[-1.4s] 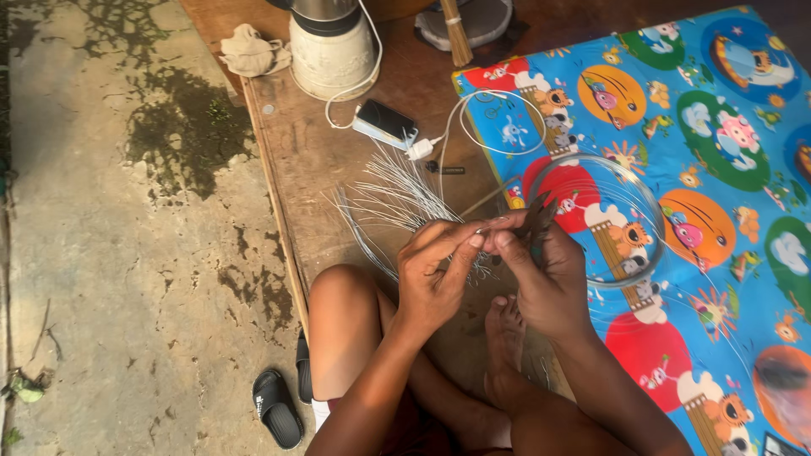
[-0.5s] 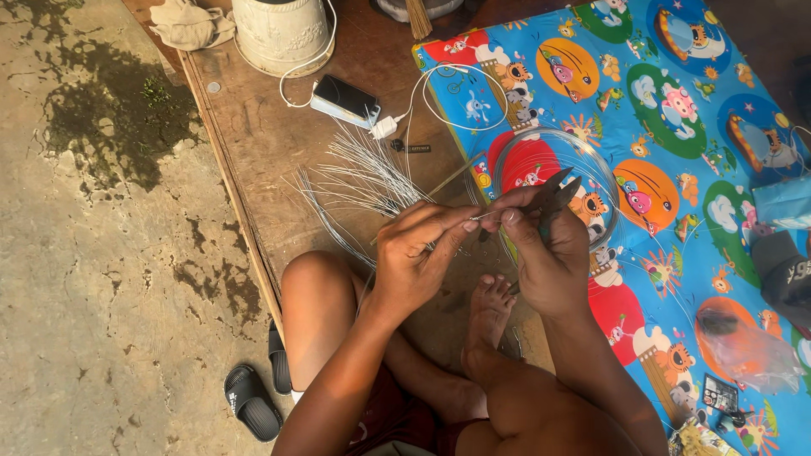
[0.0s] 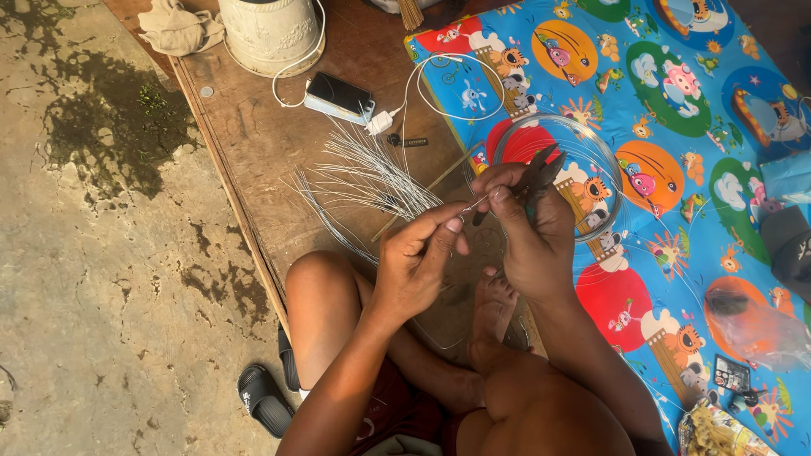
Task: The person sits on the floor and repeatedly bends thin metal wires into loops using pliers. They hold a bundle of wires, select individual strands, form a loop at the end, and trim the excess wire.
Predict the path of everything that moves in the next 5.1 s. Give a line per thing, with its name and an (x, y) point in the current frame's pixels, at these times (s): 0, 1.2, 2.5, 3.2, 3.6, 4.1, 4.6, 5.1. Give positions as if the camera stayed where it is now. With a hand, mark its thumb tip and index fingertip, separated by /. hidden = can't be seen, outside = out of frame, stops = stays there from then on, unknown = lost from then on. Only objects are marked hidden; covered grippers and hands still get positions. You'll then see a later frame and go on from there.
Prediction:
dark metal pliers: (533, 181) (538, 185) (523, 210) (510, 207) (509, 207) (529, 198) (523, 209) (518, 209)
twisted wire strands with hooked end: (471, 205) (463, 207) (462, 229) (459, 231) (462, 233) (443, 212) (371, 243) (365, 268)
left hand: (457, 220)/(470, 204) (443, 225)/(453, 211) (458, 236)/(459, 221) (448, 239)/(453, 228) (452, 240)/(456, 229) (439, 224)/(435, 213) (460, 231)/(454, 217) (452, 238)/(453, 231)
right hand: (501, 193)/(492, 190) (518, 195)/(495, 191) (493, 216)/(483, 223) (483, 223)/(481, 232) (481, 221)/(478, 232) (501, 207)/(491, 207) (499, 221)/(483, 230) (498, 224)/(487, 236)

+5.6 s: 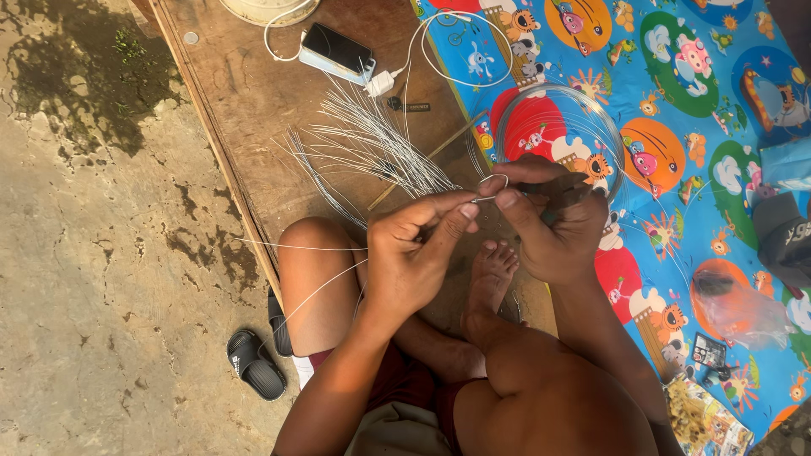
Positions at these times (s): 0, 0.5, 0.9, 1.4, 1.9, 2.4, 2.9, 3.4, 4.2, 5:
dark metal pliers: (555, 194) (554, 189) (533, 202) (518, 216) (509, 218) (540, 198) (531, 183) (465, 223) (469, 229) (452, 222)
twisted wire strands with hooked end: (365, 253) (374, 265) (376, 271) (420, 315) (438, 310) (436, 274) (444, 233) (392, 185) (252, 155) (230, 151)
left hand: (468, 212)/(474, 194) (464, 205)/(470, 215) (447, 196)/(453, 213) (450, 195)/(451, 182) (448, 200)/(450, 187) (462, 209)/(457, 179) (425, 180)/(424, 162) (341, 153)/(337, 138) (130, 103)/(117, 85) (56, 86)/(72, 75)
right hand: (505, 194)/(505, 172) (494, 197)/(498, 179) (479, 198)/(484, 210) (474, 199)/(477, 187) (467, 198)/(471, 191) (496, 181)/(496, 170) (481, 187)/(480, 169) (438, 233)/(433, 218) (448, 250)/(439, 247) (426, 240)/(419, 241)

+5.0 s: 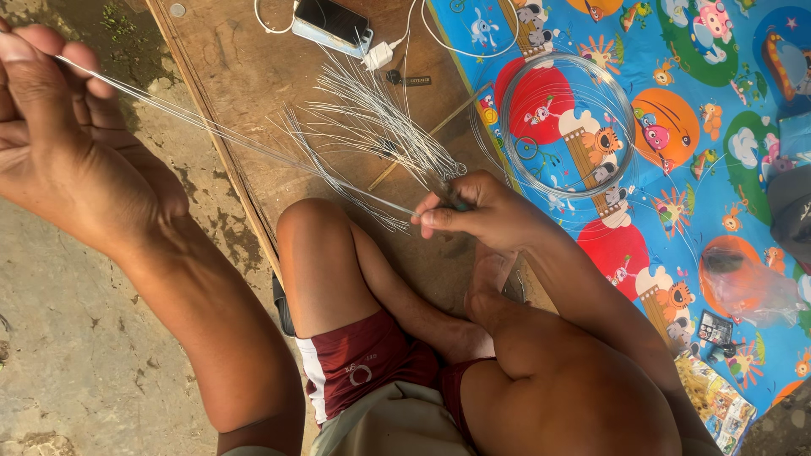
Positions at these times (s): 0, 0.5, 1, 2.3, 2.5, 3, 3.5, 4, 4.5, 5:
dark metal pliers: (454, 200) (440, 190) (441, 191) (442, 195) (448, 195) (487, 177) (480, 193) (453, 197) (462, 184) (452, 187)
twisted wire strands with hooked end: (215, 129) (206, 135) (202, 131) (203, 105) (203, 104) (317, 145) (414, 145) (338, 134) (319, 106) (384, 145)
left hand: (21, 60)/(38, 48) (1, 99)/(49, 84) outside/(49, 79) outside outside (227, 73)/(225, 68) (394, 107)/(393, 92) (265, 81)/(273, 52) (347, 112)/(378, 90) (355, 88)/(387, 84)
right hand: (427, 220)/(419, 221) (412, 206)/(411, 207) (413, 205)/(412, 204) (430, 189)/(418, 175) (433, 185)/(423, 170) (460, 172)/(453, 140) (440, 205)/(456, 197) (423, 202)/(422, 195) (426, 193)/(424, 188) (419, 197)/(418, 188)

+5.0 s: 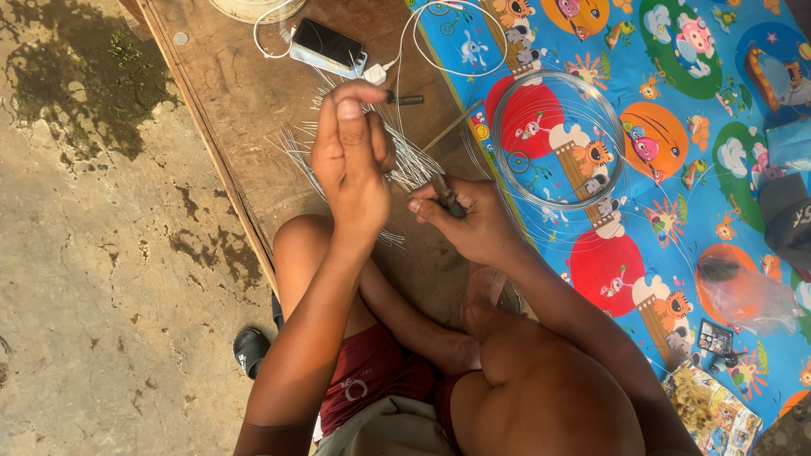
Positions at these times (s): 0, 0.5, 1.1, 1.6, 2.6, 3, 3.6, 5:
dark metal pliers: (447, 198) (438, 197) (421, 208) (475, 190) (482, 195) (484, 192) (695, 279) (565, 254)
twisted wire strands with hooked end: (380, 158) (271, 114) (256, 85) (394, 156) (443, 170) (443, 175) (491, 171) (496, 94)
left hand: (350, 105)/(381, 101) (292, 116)/(321, 106) (273, 89)/(310, 86) (343, 124)/(371, 114) (430, 181)/(421, 156) (432, 180)/(423, 181) (437, 158)/(428, 165) (427, 135)/(440, 157)
right hand: (416, 208)/(415, 199) (409, 208)/(408, 206) (399, 219)/(402, 210) (441, 190)/(445, 153) (462, 194)/(459, 177) (485, 196)/(468, 170) (679, 248)/(681, 224) (579, 246)/(529, 231)

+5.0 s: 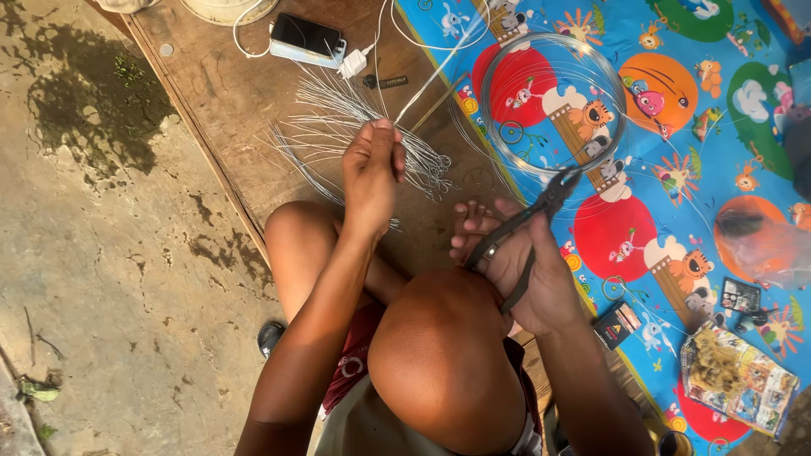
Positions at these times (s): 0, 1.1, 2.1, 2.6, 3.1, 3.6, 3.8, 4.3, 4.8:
dark metal pliers: (532, 222) (466, 198) (487, 215) (489, 215) (490, 213) (499, 217) (499, 215) (474, 212) (473, 212)
twisted wire strands with hooked end: (444, 70) (566, 87) (574, 99) (572, 98) (567, 107) (577, 130) (578, 130) (556, 115) (557, 132)
left hand: (382, 120)/(400, 141) (417, 150)/(418, 161) (444, 184)/(448, 196) (444, 186)/(443, 200) (441, 183)/(446, 195) (443, 188)/(459, 223) (445, 190)/(457, 225) (432, 177)/(437, 192) (443, 182)/(444, 198)
right hand: (544, 212)/(496, 203) (456, 226)/(445, 196) (461, 214)/(491, 180) (464, 213)/(496, 181) (466, 211)/(496, 184) (475, 207)/(512, 185) (479, 205)/(514, 187) (462, 244)/(454, 192) (467, 248)/(452, 207)

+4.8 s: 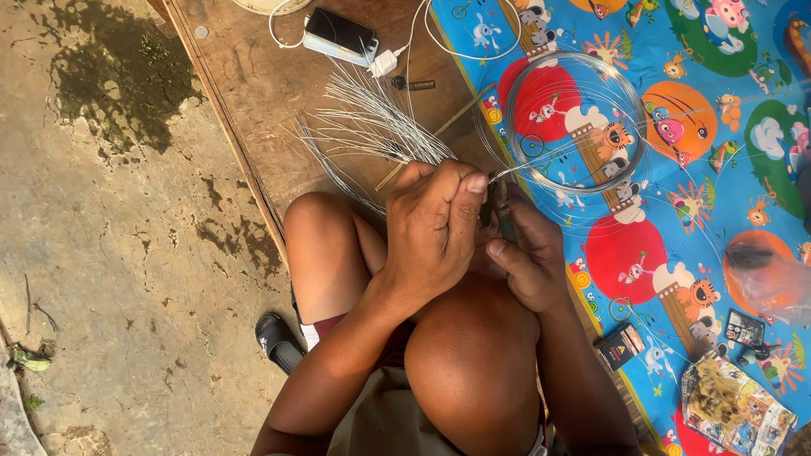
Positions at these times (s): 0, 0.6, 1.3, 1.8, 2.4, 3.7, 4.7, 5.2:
twisted wire strands with hooked end: (606, 133) (603, 119) (602, 123) (600, 126) (594, 116) (592, 101) (592, 119) (589, 115)
left hand: (483, 174)/(480, 191) (485, 175)/(486, 193) (481, 177)/(484, 191) (478, 174)/(481, 191) (474, 174)/(479, 191) (466, 174)/(472, 189) (462, 170)/(471, 202) (458, 172)/(470, 204)
right hand: (494, 246)/(480, 204) (497, 244)/(478, 205) (497, 247)/(477, 203) (494, 244)/(477, 212) (494, 243)/(479, 217) (495, 244)/(471, 208) (495, 244)/(473, 208) (492, 244)/(473, 224)

